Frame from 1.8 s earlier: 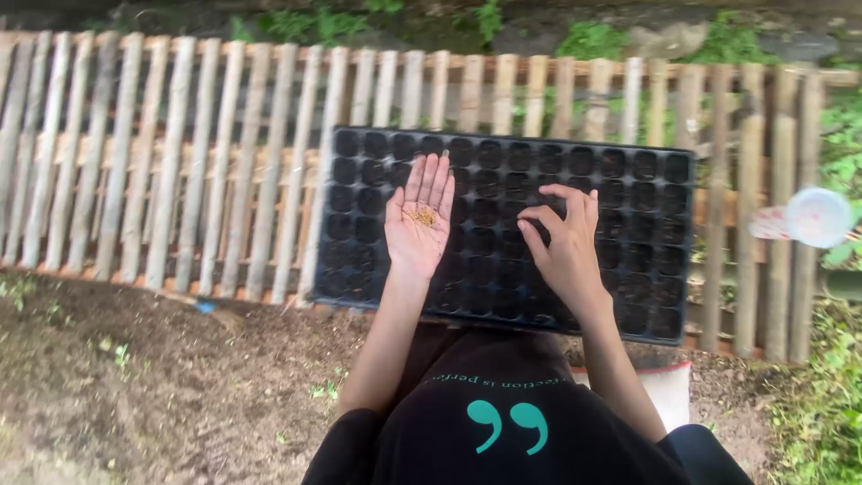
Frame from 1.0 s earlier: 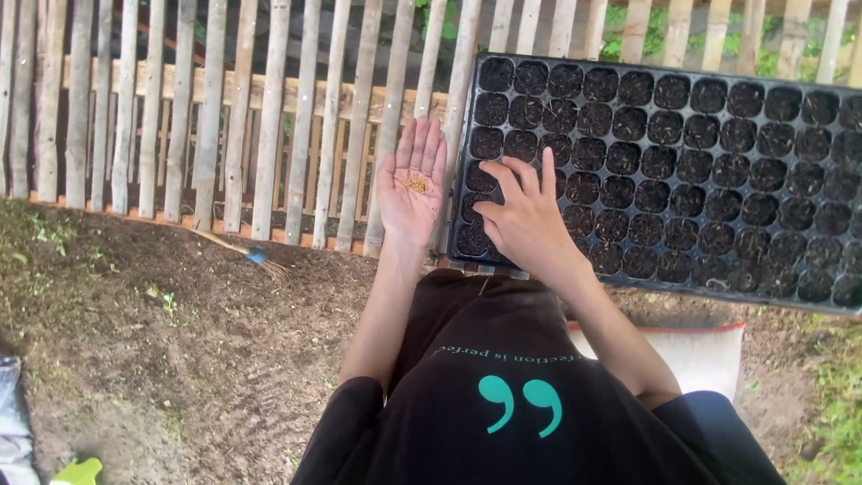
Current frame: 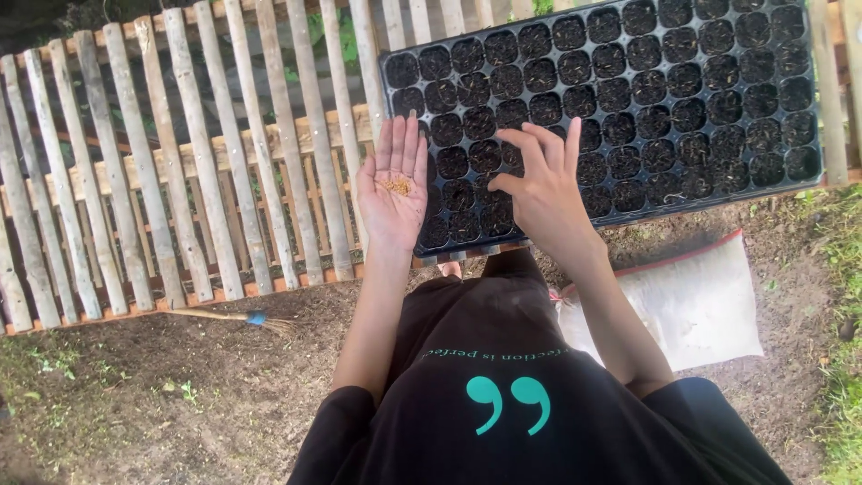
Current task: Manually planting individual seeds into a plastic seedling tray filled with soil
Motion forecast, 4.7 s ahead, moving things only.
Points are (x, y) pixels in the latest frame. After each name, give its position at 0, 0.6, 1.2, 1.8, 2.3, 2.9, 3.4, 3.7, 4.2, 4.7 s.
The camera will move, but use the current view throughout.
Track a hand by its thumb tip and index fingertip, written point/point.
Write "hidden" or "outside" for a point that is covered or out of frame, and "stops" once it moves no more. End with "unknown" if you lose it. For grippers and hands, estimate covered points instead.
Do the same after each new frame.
small pile of yellow seeds: (396, 185) (432, 180) (484, 154) (559, 113) (589, 112) (637, 103) (671, 95) (685, 93) (660, 98) (572, 118)
left hand: (372, 156)/(389, 122) (407, 150)/(424, 116) (459, 122)/(478, 86) (541, 76)/(564, 41) (570, 78)/(590, 41) (619, 69)/(639, 31) (657, 58)/(682, 21) (674, 56)/(702, 18) (643, 65)/(664, 27) (549, 91)/(558, 50)
right hand: (508, 174)/(497, 190) (542, 172)/(531, 187) (590, 156)/(575, 177) (651, 144)/(637, 162) (711, 132)/(690, 152) (784, 116)/(758, 143) outside/(825, 129) outside/(837, 127) (837, 107)/(803, 132) (770, 117)/(748, 142)

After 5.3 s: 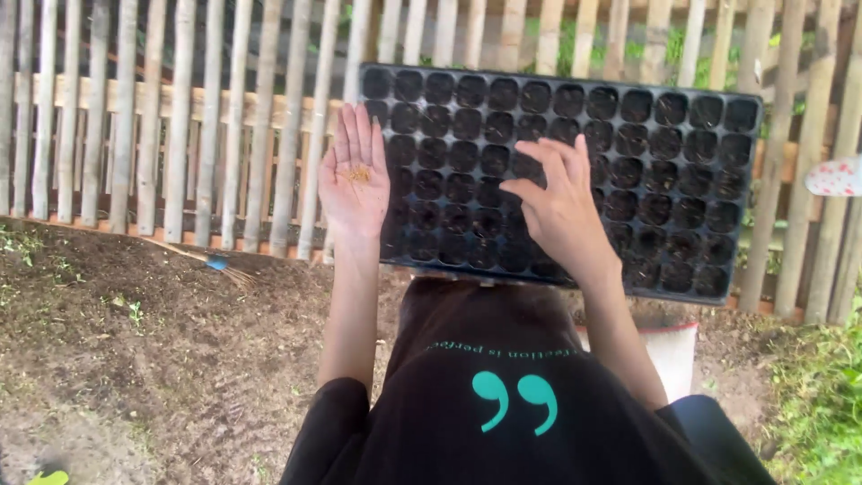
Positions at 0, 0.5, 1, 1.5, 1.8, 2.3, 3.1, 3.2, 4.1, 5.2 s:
small pile of yellow seeds: (357, 174) (319, 200) (327, 191) (344, 190) (344, 186) (332, 182) (324, 184) (323, 184) (334, 174) (366, 177)
left hand: (335, 150)/(338, 114) (293, 176)/(310, 140) (308, 164)/(332, 132) (325, 159)/(350, 128) (327, 158)/(351, 127) (310, 155)/(330, 121) (300, 158)/(317, 126) (301, 157)/(317, 126) (314, 146)/(332, 114) (343, 148)/(369, 116)
right hand: (526, 190)/(507, 188) (347, 195)/(341, 188) (315, 190)/(323, 186) (324, 182)/(331, 181) (326, 178)/(332, 176) (364, 172)/(366, 171) (372, 182)/(378, 179) (373, 182)/(379, 179) (396, 174)/(397, 172) (373, 170)/(381, 170)

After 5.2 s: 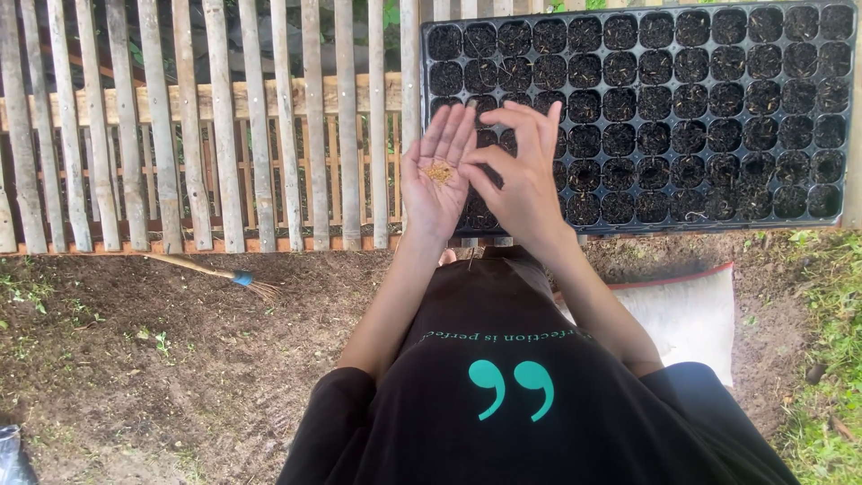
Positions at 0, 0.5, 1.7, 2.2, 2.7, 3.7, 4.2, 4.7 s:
small pile of yellow seeds: (438, 172) (418, 170) (437, 170) (469, 162) (488, 169) (464, 162) (458, 166) (454, 169)
left hand: (413, 141)/(446, 107) (392, 141)/(416, 106) (415, 138)/(443, 107) (450, 127)/(486, 97) (480, 134)/(519, 108) (439, 129)/(469, 96) (434, 134)/(464, 102) (432, 137)/(461, 106)
right hand: (459, 164)/(468, 165) (483, 177)/(490, 174) (503, 159)/(506, 157) (515, 168)/(519, 164) (499, 167)/(507, 166) (527, 187)/(534, 165) (518, 181)/(530, 163) (528, 183)/(530, 167)

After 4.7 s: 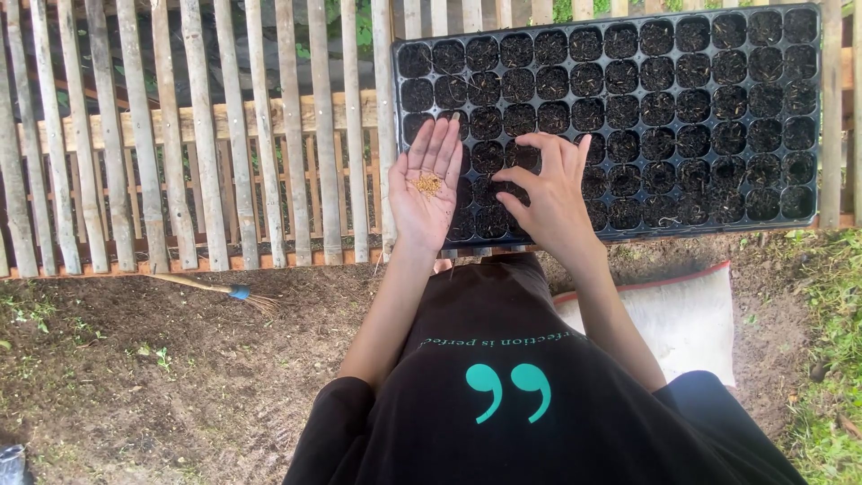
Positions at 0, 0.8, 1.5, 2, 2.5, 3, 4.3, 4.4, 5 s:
small pile of yellow seeds: (427, 185) (436, 179) (482, 177) (490, 165) (507, 166) (502, 172) (468, 168) stops
left hand: (404, 154)/(430, 123) (416, 145)/(446, 116) (474, 138)/(518, 115) (480, 128)/(521, 101) (490, 130)/(528, 98) (484, 139)/(517, 107) (443, 138)/(467, 103) stops
right hand: (499, 196)/(500, 181) (486, 185)/(488, 178) (478, 182)/(491, 171) (501, 162)/(509, 159) (525, 162)/(534, 158) (520, 164)/(531, 160) (528, 186)/(535, 182) stops

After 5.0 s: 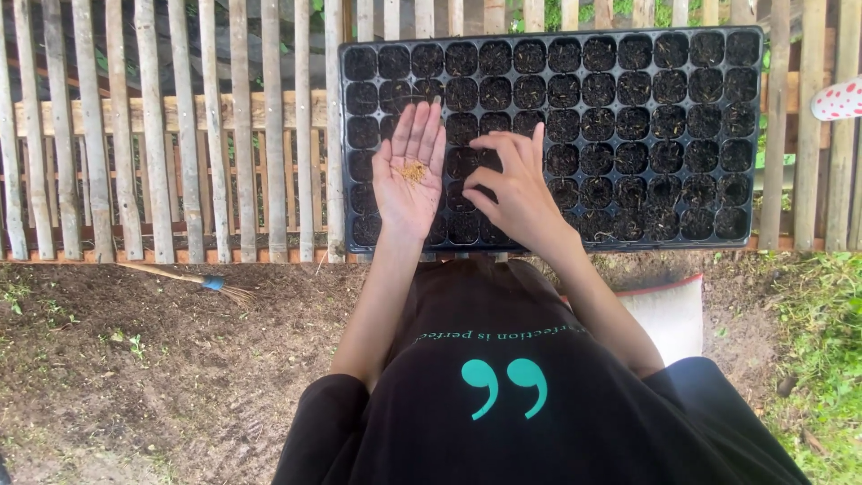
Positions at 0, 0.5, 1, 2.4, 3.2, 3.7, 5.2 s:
small pile of yellow seeds: (412, 171) (427, 174) (442, 177) (455, 177) (432, 169) (432, 169) (466, 182)
right hand: (465, 194)/(470, 190) (491, 164)/(490, 160) (454, 185)/(459, 178) (464, 174)/(473, 169) (493, 192)/(505, 188) (502, 188)/(507, 184) (469, 171)/(479, 167)

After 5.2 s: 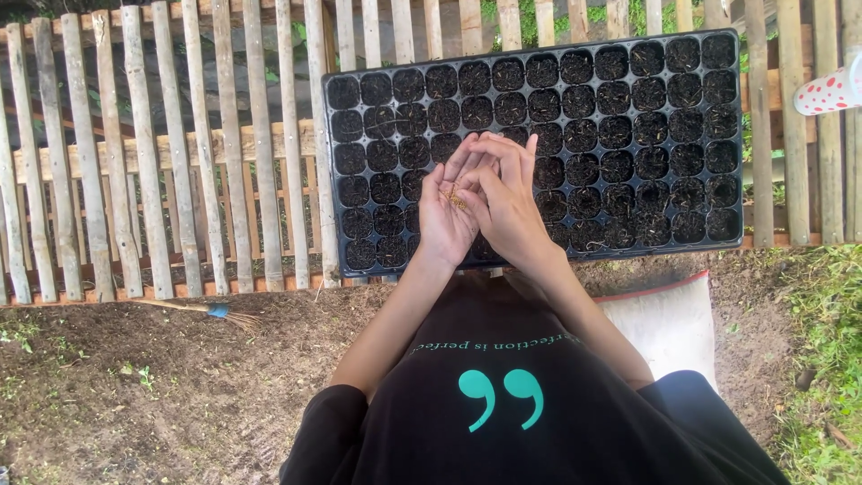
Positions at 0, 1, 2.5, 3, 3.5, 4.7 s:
small pile of yellow seeds: (455, 201) (435, 193) (476, 187) (492, 193) (484, 193) (461, 192)
left hand: (441, 164)/(473, 137) (413, 160)/(439, 131) (459, 149)/(499, 124) (486, 156)/(528, 130) (473, 157)/(513, 130) (441, 158)/(470, 129)
right hand: (456, 191)/(465, 186) (496, 222)/(495, 201) (504, 185)/(513, 169) (489, 196)/(497, 193) (490, 191)/(500, 188) (531, 214)/(535, 200)

